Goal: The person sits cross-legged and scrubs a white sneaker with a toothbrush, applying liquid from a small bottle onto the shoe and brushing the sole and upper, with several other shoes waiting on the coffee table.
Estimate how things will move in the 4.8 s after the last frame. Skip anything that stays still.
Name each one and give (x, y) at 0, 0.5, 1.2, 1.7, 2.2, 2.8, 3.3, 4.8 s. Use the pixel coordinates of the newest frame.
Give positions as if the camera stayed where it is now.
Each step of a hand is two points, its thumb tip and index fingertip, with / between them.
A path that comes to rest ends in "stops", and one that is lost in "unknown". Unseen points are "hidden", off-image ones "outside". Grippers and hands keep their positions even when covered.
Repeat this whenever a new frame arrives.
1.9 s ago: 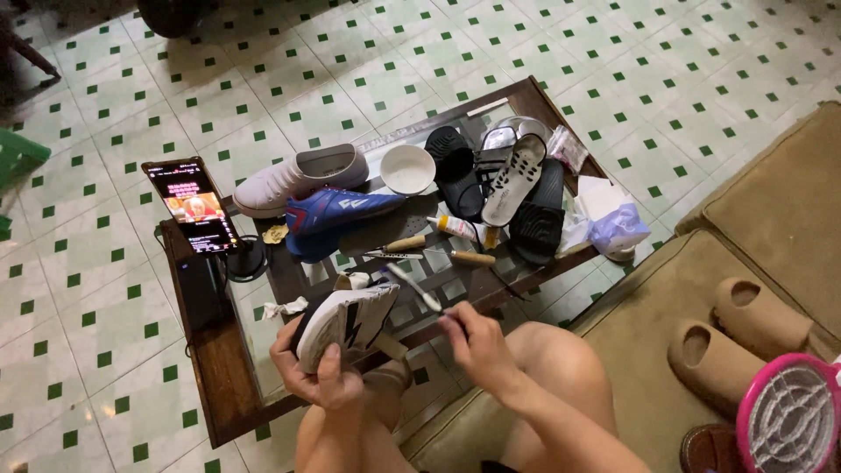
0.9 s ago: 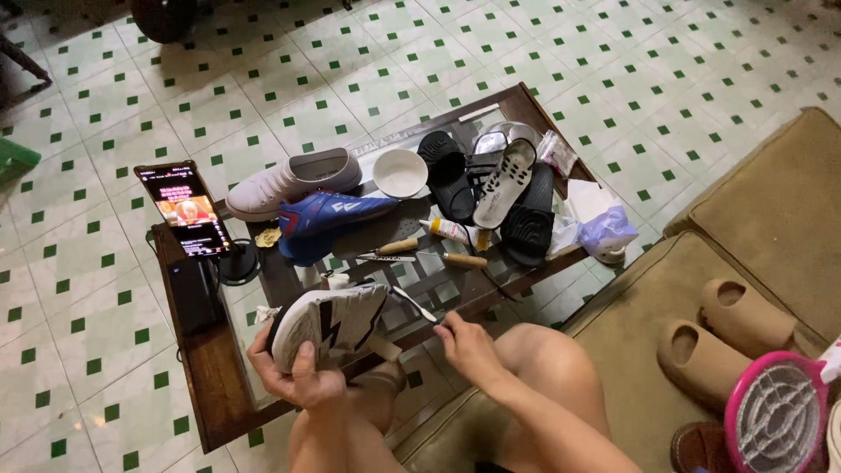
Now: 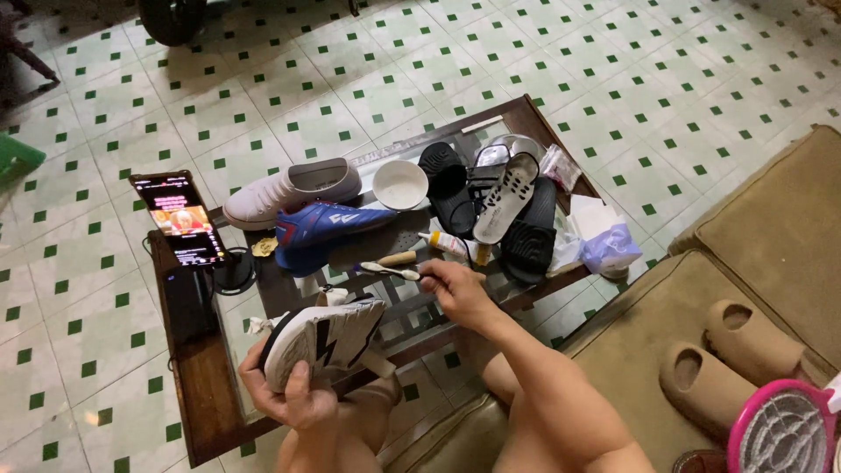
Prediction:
white shoe with black-marked sole: (323, 340) (329, 340) (328, 340) (330, 340) (329, 341) (323, 341) (323, 345) (369, 332)
blue and white toothbrush: (399, 272) (395, 299) (384, 301) (379, 298) (378, 301) (386, 304) (384, 316) (431, 268)
left hand: (298, 372)/(273, 342) (311, 372)/(283, 342) (309, 370)/(280, 338) (312, 372)/(287, 342) (308, 372)/(282, 339) (300, 373)/(275, 340) (300, 376)/(275, 343) (331, 280)/(350, 251)
right hand: (426, 282)/(420, 275) (430, 305)/(412, 294) (409, 307)/(392, 305) (408, 304)/(391, 305) (409, 306)/(400, 310) (415, 316)/(413, 316) (413, 329)/(408, 325) (458, 285)/(442, 264)

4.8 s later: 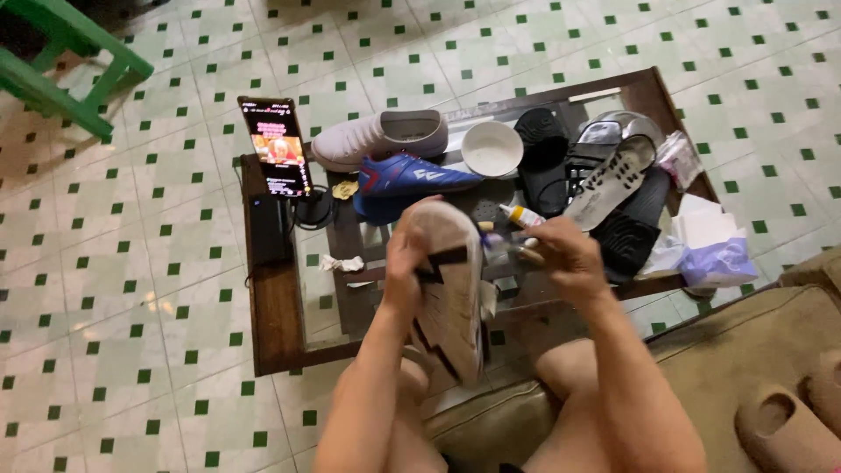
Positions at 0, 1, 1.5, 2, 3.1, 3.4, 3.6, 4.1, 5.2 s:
white shoe with black-marked sole: (449, 292) (439, 342) (452, 343) (450, 340) (451, 343) (452, 341) (450, 340) (451, 339) (457, 355)
blue and white toothbrush: (515, 238) (512, 257) (529, 254) (491, 318) (490, 321) (481, 343) (516, 253) (501, 310) (549, 226)
left hand: (421, 230)/(441, 204) (446, 246)/(473, 258) (456, 248)/(479, 265) (448, 246)/(475, 260) (446, 245)/(474, 260) (444, 248)/(475, 261) (449, 250)/(477, 265) (448, 247)/(474, 259) (461, 253)/(487, 269)
right hand: (541, 261)/(528, 235) (549, 245)/(520, 239) (546, 245)/(531, 248) (535, 281)/(506, 279) (537, 280)/(503, 292) (528, 293)/(496, 305) (555, 255)/(526, 252) (536, 292)/(504, 292) (573, 217)/(554, 224)

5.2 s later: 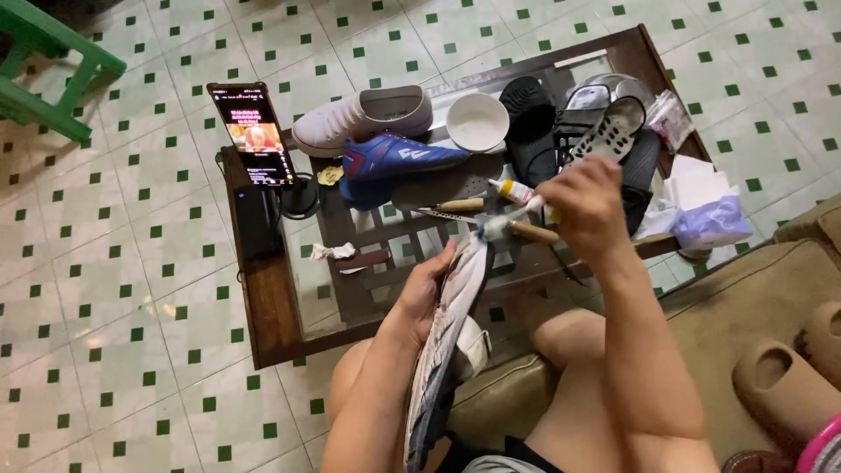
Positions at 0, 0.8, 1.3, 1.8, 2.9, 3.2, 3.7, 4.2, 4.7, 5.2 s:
blue and white toothbrush: (526, 208) (511, 264) (503, 265) (528, 244) (492, 299) (504, 283) (507, 249) (527, 226) (490, 292) (524, 239)
left hand: (443, 243)/(471, 257) (435, 248)/(463, 257) (437, 251)/(465, 262) (433, 250)/(463, 260) (431, 247)/(463, 261) (428, 247)/(458, 260) stops
right hand: (548, 196)/(531, 205) (529, 240)/(522, 247) (522, 232)/(519, 240) (549, 219)/(532, 229) (512, 252)/(507, 259) (515, 248)/(509, 251) (518, 241)/(514, 231) (548, 225)/(540, 223) (514, 255)/(509, 260) (537, 232)/(529, 234)

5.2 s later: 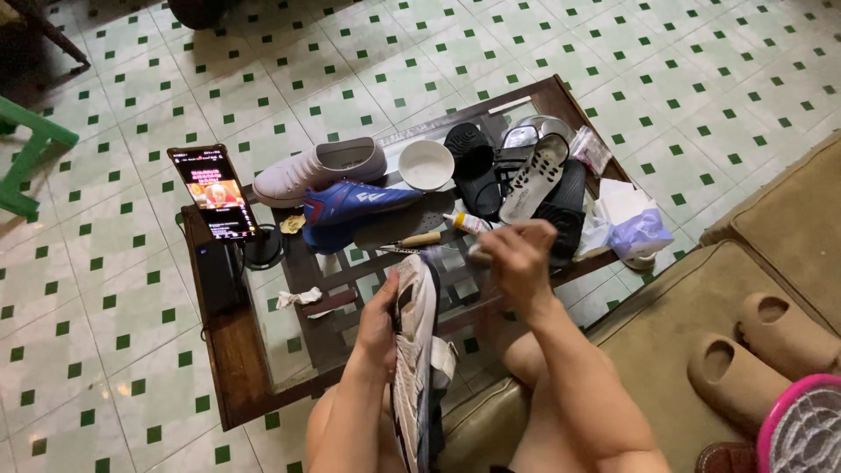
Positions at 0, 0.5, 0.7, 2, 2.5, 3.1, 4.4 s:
white shoe with black-marked sole: (415, 359) (422, 359) (422, 361) (412, 355) (409, 346) (438, 337) (434, 335)
blue and white toothbrush: (473, 252) (477, 250) (460, 280) (536, 227) (546, 217) (561, 200) (574, 189)
left hand: (392, 276)/(416, 277) (398, 274)/(420, 271) (401, 275)/(422, 272) (379, 270)/(406, 273) (371, 264)/(400, 269) (408, 272)/(437, 272) (404, 272)/(443, 270)
right hand: (482, 244)/(477, 247) (489, 245)/(485, 244) (469, 257)/(467, 263) (543, 208)/(531, 212) (543, 220)/(539, 205) (561, 214)/(554, 205) (567, 213)/(563, 200)

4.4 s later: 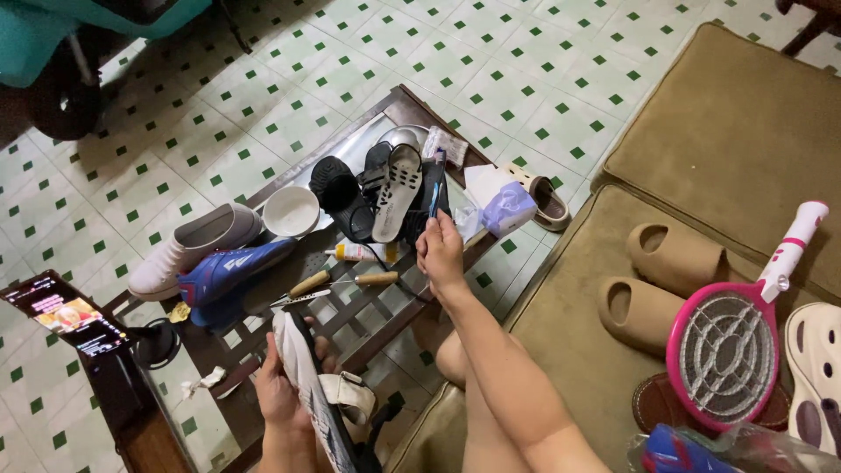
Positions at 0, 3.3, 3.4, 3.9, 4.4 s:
white shoe with black-marked sole: (313, 389) (343, 384) (339, 384) (323, 376) (323, 380)
blue and white toothbrush: (435, 197) hidden outside (314, 315) (339, 283)
left hand: (268, 336)/(309, 320) (281, 322)/(311, 313) (281, 318)/(314, 310) (278, 306)/(307, 303) (283, 312)/(313, 313)
right hand: (431, 223)/(433, 209) outside (377, 24)/(355, 42) (342, 293)/(340, 297) (368, 273)/(362, 272)

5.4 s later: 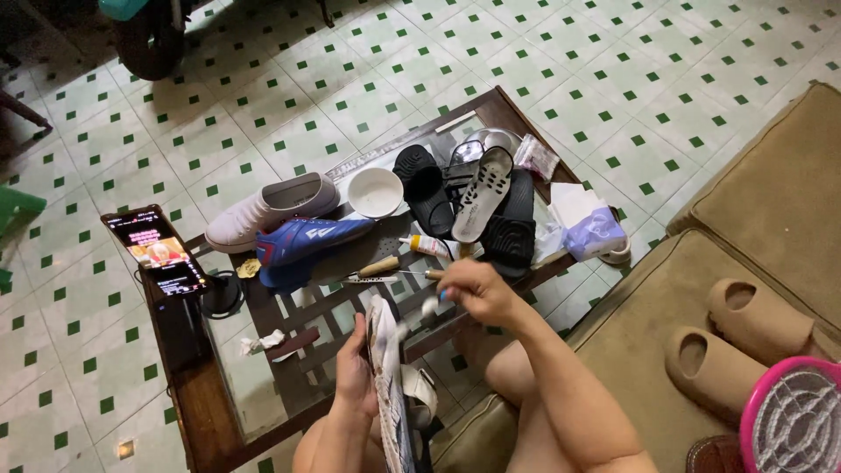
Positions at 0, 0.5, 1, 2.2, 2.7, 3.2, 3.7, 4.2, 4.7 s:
white shoe with black-marked sole: (393, 382) (386, 389) (376, 398) (376, 383) (376, 384) (375, 398) stops
blue and white toothbrush: (423, 313) (416, 328) (406, 298) (408, 251) (402, 258) (400, 286) (397, 357) (403, 291) (398, 345)
left hand: (357, 317)/(386, 318) (354, 322)/(384, 323) (344, 325)/(376, 330) stops
right hand: (444, 297)/(441, 293) (447, 308)/(431, 300) (437, 288)/(426, 284) (440, 268)/(436, 261) (434, 268)/(431, 263) (439, 285)/(422, 279) (436, 319)/(418, 317) (437, 289)/(427, 283) (425, 314)/(415, 312)

